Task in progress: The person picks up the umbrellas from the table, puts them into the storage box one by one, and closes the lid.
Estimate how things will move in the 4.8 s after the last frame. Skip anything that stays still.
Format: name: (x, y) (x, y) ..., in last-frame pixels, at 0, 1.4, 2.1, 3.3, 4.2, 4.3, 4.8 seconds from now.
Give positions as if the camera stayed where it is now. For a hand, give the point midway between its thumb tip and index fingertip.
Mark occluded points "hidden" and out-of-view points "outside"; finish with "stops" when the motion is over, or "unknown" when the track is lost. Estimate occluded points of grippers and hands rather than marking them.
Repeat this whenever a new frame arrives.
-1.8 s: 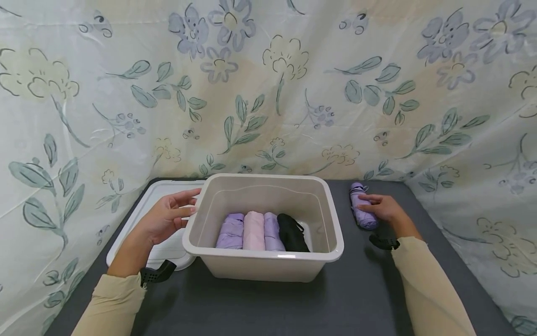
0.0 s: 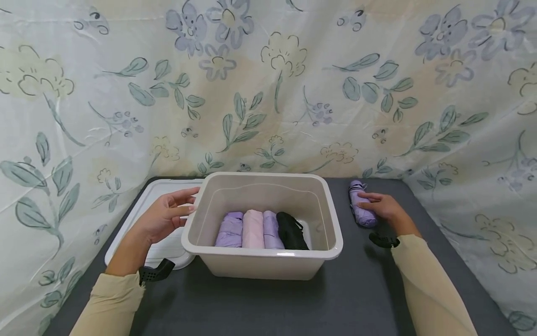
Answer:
lavender folded umbrella with dark stripes: (362, 204) (362, 204) (360, 204) (357, 201) (354, 191) (351, 191) (335, 192)
right hand: (361, 200) (357, 201) (357, 200) (354, 192) (350, 182) (348, 181) (331, 182)

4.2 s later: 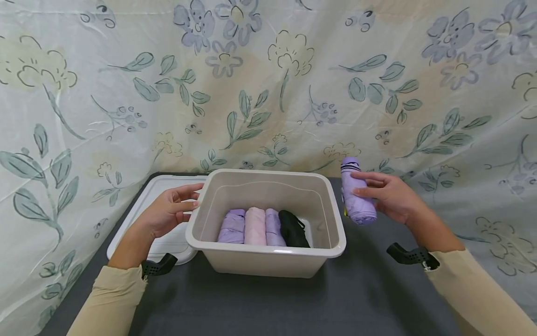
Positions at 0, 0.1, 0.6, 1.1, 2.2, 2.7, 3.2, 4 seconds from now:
lavender folded umbrella with dark stripes: (357, 191) (355, 191) (340, 192) (319, 195) (302, 217) (301, 222) (307, 226) (310, 232)
right hand: (354, 182) (352, 181) (335, 182) (313, 186) (292, 211) (291, 219) (298, 223) (303, 213)

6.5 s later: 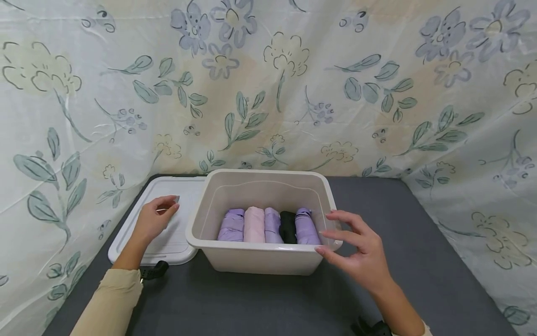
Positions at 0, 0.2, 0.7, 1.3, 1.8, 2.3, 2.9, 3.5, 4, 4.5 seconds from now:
white box lid with gray handle: (168, 216) (168, 216) (168, 216) (168, 216) (168, 216) (168, 216) (166, 213) (165, 210) (163, 207) (164, 203)
right hand: (322, 245) (324, 249) (325, 254) (327, 252) (327, 253) (327, 254) (327, 255) (329, 257) (329, 256) (333, 247)

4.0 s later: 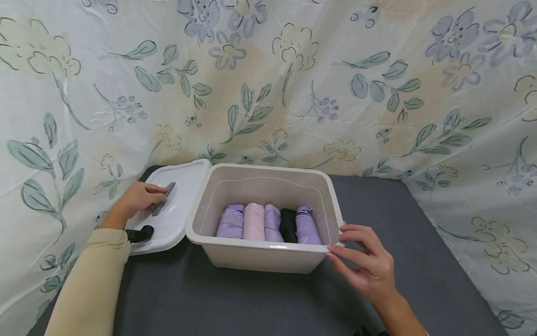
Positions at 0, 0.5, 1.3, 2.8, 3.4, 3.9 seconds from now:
white box lid with gray handle: (164, 201) (162, 198) (158, 193) (207, 172) (235, 172) (254, 178)
left hand: (167, 195) (166, 193) (160, 185) (210, 164) (240, 165) (261, 175)

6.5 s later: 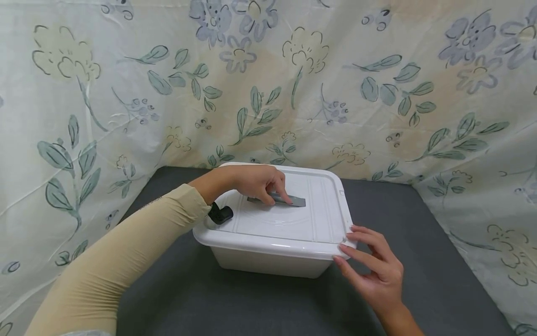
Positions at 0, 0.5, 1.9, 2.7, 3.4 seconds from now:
left hand: (284, 204) (283, 195) (229, 177) unknown

